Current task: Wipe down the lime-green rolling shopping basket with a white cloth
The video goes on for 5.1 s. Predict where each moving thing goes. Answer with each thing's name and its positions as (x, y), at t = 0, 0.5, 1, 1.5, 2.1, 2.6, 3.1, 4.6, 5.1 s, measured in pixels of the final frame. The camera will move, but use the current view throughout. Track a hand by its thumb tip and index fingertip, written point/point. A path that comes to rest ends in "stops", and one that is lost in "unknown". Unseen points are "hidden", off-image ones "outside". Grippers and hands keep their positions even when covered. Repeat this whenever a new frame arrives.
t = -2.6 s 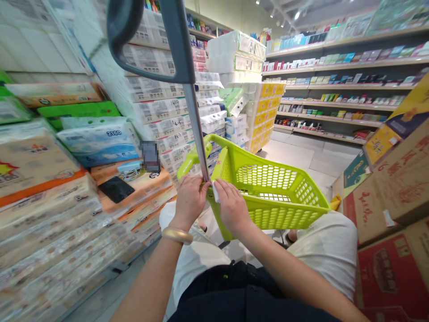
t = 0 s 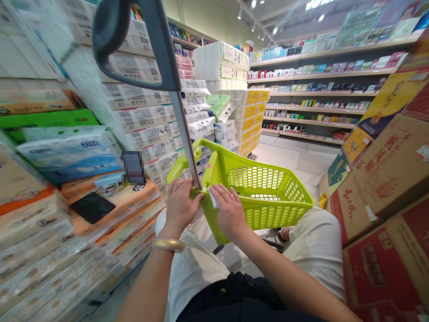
white cloth: (214, 198) (227, 197) (241, 201) (219, 195) (253, 202) (227, 198) (242, 201) (235, 199) (244, 199)
left hand: (200, 192)/(197, 184) (200, 192)/(197, 186) (200, 192)/(196, 185) (200, 192)/(195, 184) (201, 192)/(197, 185) (200, 192)/(195, 185) (201, 192)/(196, 185) (220, 203)/(224, 189) (219, 201)/(223, 187)
right hand: (220, 204)/(208, 189) (232, 205)/(223, 189) (248, 210)/(237, 193) (224, 204)/(216, 188) (258, 212)/(250, 194) (233, 207)/(222, 191) (247, 209)/(238, 192) (241, 208)/(231, 192) (250, 207)/(241, 192)

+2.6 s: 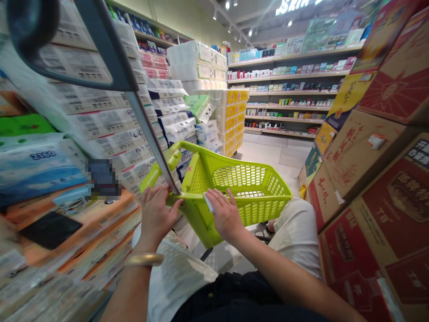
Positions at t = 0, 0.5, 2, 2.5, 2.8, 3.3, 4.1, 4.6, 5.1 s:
white cloth: (209, 201) (225, 201) (218, 201) (227, 200) (232, 201) (225, 200) (207, 201) (219, 206) (226, 208)
left hand: (180, 198)/(174, 192) (180, 198)/(175, 191) (202, 207)/(206, 192) (201, 205)/(204, 190) (198, 206)/(204, 190) (199, 206)/(204, 190) (194, 209)/(201, 188) (193, 213)/(201, 189) (191, 212)/(200, 189)
right hand: (216, 209)/(204, 194) (231, 209)/(221, 193) (224, 209)/(213, 194) (234, 207)/(224, 193) (239, 208)/(228, 194) (231, 208)/(222, 192) (208, 210)/(198, 200) (223, 211)/(213, 198) (232, 211)/(221, 200)

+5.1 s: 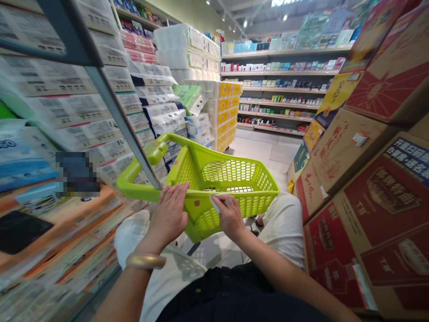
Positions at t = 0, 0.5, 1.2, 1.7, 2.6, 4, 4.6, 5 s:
white cloth: (215, 204) (206, 204) (224, 204) (245, 201) (228, 195) (243, 191) (253, 191) (243, 191)
right hand: (222, 207)/(210, 196) (213, 209)/(201, 196) (230, 209)/(219, 196) (250, 206)/(240, 192) (235, 202)/(225, 189) (248, 196)/(239, 186) (257, 197)/(249, 185) (248, 198)/(238, 186)

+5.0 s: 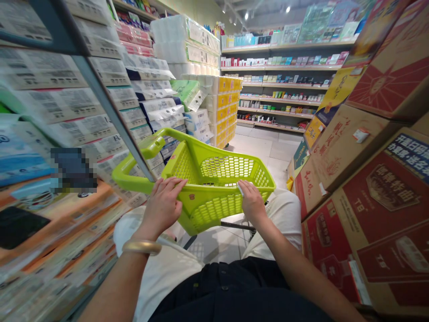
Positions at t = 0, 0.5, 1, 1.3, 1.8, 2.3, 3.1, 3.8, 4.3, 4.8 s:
lime-green rolling shopping basket: (210, 178) (210, 174) (210, 169) (210, 169) (202, 168) (203, 170) stops
white cloth: (241, 188) (256, 185) (231, 183) (251, 185) (230, 188) (236, 191) (226, 191) (224, 193) (239, 200) (226, 194)
left hand: (175, 198)/(187, 180) (174, 190)/(186, 176) (210, 196)/(218, 174) (208, 191)/(215, 175) (199, 195)/(206, 177) (208, 199)/(216, 181) (205, 204)/(213, 184) (203, 205)/(213, 184) stops
right hand: (246, 195)/(236, 182) (260, 192)/(252, 182) (235, 189)/(226, 178) (255, 190)/(247, 180) (235, 195)/(226, 184) (241, 196)/(232, 185) (232, 197)/(223, 187) (230, 200)/(220, 189) (247, 208)/(234, 195) (233, 204)/(222, 193)

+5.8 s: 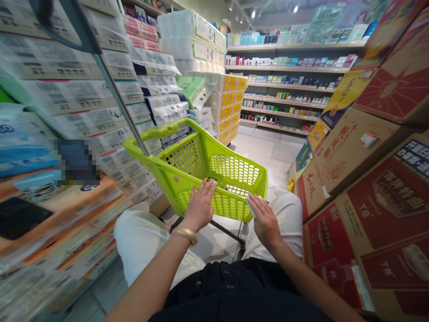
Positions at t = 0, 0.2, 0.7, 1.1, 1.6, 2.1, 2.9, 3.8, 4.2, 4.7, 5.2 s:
white cloth: (251, 205) (232, 195) (255, 208) (225, 192) (244, 200) (235, 197) (236, 197) (244, 210) (219, 200) (260, 215) (260, 194)
right hand: (260, 212)/(247, 198) (243, 205)/(231, 192) (264, 216)/(252, 199) (231, 201)/(221, 189) (254, 210)/(241, 195) (244, 206)/(232, 193) (245, 207)/(232, 194) (248, 216)/(238, 205) (225, 207)/(213, 198) (266, 221)/(257, 206) (269, 202)/(255, 192)

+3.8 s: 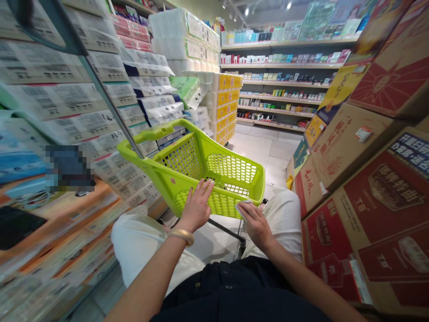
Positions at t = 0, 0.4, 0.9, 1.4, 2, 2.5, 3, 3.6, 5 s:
white cloth: (242, 209) (216, 200) (257, 214) (257, 192) (249, 196) (230, 205) (241, 194) (223, 200) (222, 201)
left hand: (203, 205)/(214, 182) (202, 206)/(213, 183) (203, 205)/(213, 183) (204, 203)/(214, 182) (196, 199)/(208, 177) (212, 210)/(218, 187) (206, 212)/(212, 196) (201, 211)/(206, 194) (200, 215)/(205, 196)
right hand: (246, 215)/(235, 204) (222, 207)/(210, 198) (264, 219)/(254, 204) (266, 200)/(253, 190) (258, 203)/(243, 196) (236, 211)/(224, 200) (248, 201)/(236, 191) (231, 208)/(217, 198) (230, 210)/(215, 202)

